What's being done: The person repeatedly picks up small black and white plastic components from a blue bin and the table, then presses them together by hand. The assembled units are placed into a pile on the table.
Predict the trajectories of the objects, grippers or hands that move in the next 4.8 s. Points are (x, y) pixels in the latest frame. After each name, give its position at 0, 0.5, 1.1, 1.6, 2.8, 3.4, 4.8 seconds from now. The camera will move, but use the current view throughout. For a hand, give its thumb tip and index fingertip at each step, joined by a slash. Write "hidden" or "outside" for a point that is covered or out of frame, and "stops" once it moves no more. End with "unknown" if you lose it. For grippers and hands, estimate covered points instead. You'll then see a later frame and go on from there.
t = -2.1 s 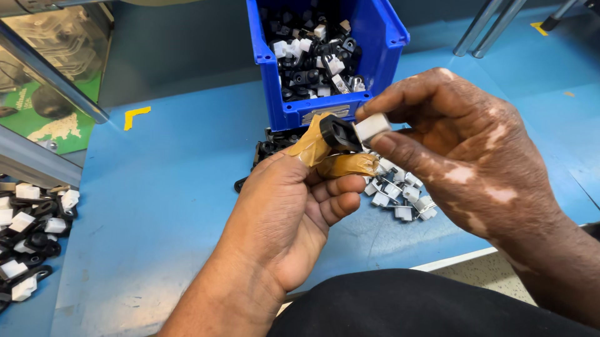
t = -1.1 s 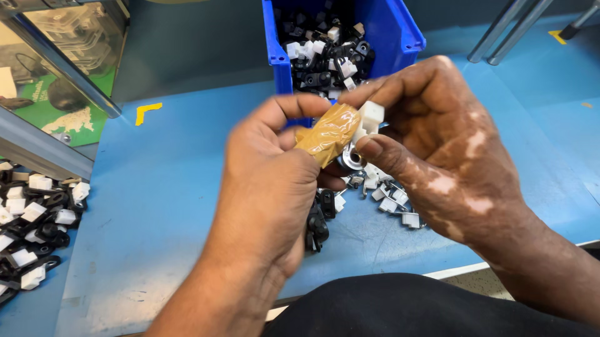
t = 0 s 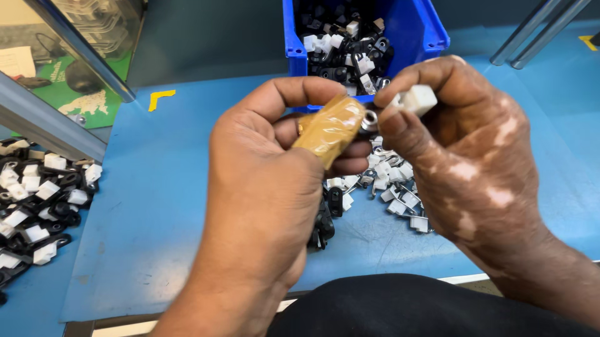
black oblong plastic piece: (367, 122) (380, 114) (399, 103) (388, 135) hidden hidden hidden
white plastic block with metal tab: (414, 100) (393, 109) (394, 135) (396, 152) hidden hidden hidden
black oblong plastic piece: hidden hidden hidden hidden hidden (329, 188) (436, 144)
white plastic block with metal tab: hidden hidden hidden hidden (375, 200) (399, 172) (440, 107)
left hand: (342, 127)/(336, 109) (358, 92)/(333, 50) (347, 128)/(342, 93) (360, 157)/(358, 139) (274, 142)/(277, 116) (319, 166)/(330, 163) (389, 160)/(415, 104)
right hand: (389, 126)/(387, 106) (360, 126)/(369, 95) (370, 178)/(429, 125) (372, 195)/(400, 157) (377, 211)/(384, 202) (400, 184)/(397, 169) (439, 121)/(439, 103)

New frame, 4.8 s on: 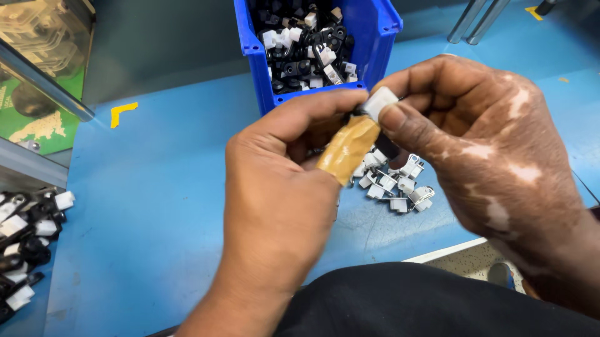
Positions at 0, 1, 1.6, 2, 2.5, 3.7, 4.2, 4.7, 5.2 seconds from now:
black oblong plastic piece: (382, 140) (400, 122) (465, 78) (508, 48) (582, 42) (513, 112) hidden hidden hidden
white plastic block with metal tab: (380, 103) (435, 90) (487, 82) (574, 50) (581, 72) (499, 132) (414, 234) hidden hidden
black oblong plastic piece: (329, 207) (329, 207) (329, 207) (329, 207) (329, 207) (329, 207) (329, 207) (335, 181) (339, 204)
left hand: (340, 163)/(356, 104) (382, 108)/(368, 82) (428, 87)/(406, 71) (484, 68)/(465, 27) (537, 46)/(534, 6) (443, 131)/(461, 87) (328, 206)/(341, 169) (335, 205)/(336, 192) (339, 200)/(357, 178)
right hand: (380, 118)/(380, 99) (423, 120)/(452, 76) (453, 99)/(458, 72) (533, 55)/(535, 42) (531, 110)/(598, 56) (482, 157)/(535, 86) (393, 248)/(386, 213) (389, 218)/(384, 193) (420, 169)/(415, 150)

